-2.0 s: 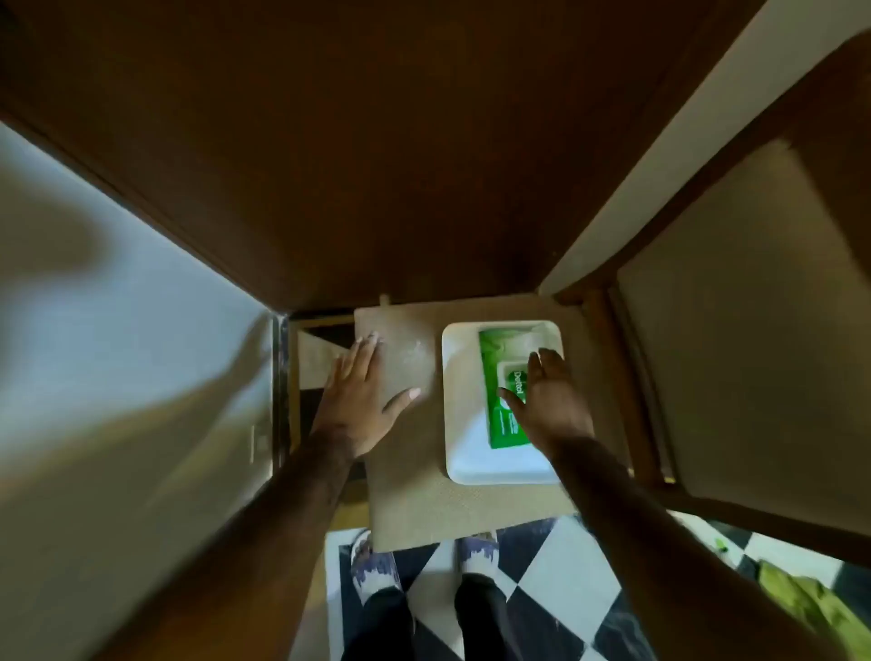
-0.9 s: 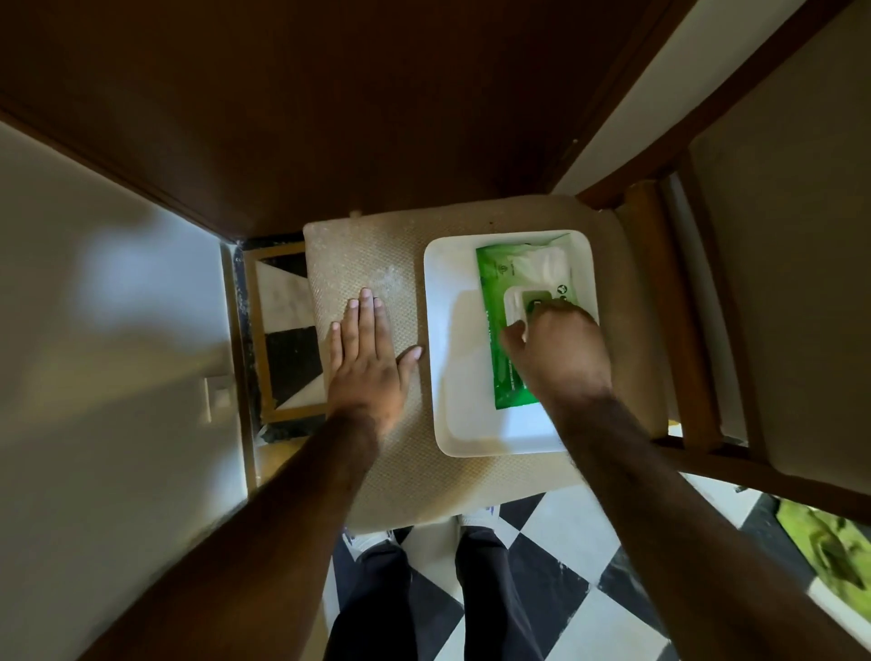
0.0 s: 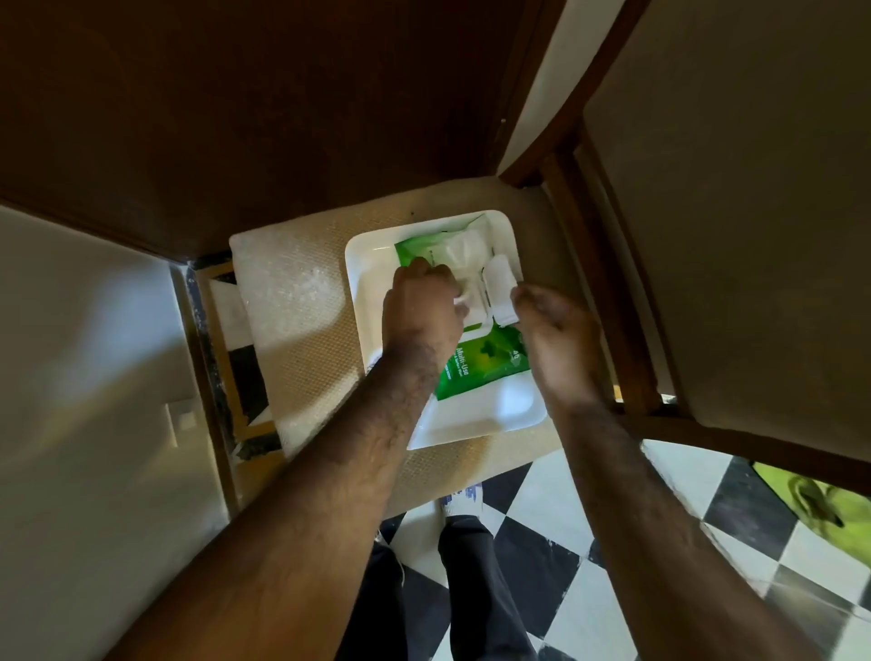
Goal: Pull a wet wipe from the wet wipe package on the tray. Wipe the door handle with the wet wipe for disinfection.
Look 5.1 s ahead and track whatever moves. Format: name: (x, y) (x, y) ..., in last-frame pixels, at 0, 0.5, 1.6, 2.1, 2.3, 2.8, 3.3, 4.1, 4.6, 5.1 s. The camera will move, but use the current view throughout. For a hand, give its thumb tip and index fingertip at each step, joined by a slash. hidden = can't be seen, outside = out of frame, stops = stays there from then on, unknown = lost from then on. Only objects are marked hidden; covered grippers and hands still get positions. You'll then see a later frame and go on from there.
white wet wipe: (468, 300) (375, 297) hidden hidden hidden hidden hidden hidden hidden hidden
left hand: (465, 302)/(448, 288) (372, 296)/(352, 288) unknown
right hand: (512, 293)/(500, 295) (437, 346)/(448, 315) unknown

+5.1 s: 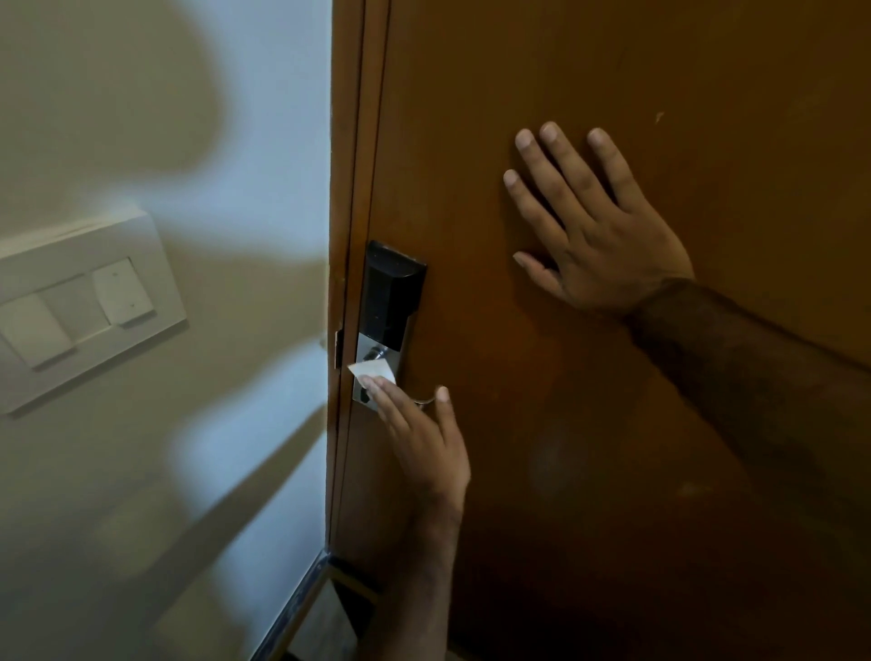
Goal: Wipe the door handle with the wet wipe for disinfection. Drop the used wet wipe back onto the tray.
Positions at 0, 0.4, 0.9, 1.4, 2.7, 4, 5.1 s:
white wet wipe: (373, 372) (404, 393) (393, 388) (390, 388) (396, 458) (455, 643) outside
left hand: (441, 385)/(379, 371) (479, 410)/(408, 391) (466, 401)/(398, 383) (463, 403)/(393, 387) (390, 459)/(382, 452) (443, 633)/(445, 607) outside
right hand: (520, 245)/(520, 151) (521, 245)/(521, 152) (521, 246)/(520, 151) (521, 244)/(520, 151) (521, 244)/(522, 151) (474, 643)/(477, 606) outside

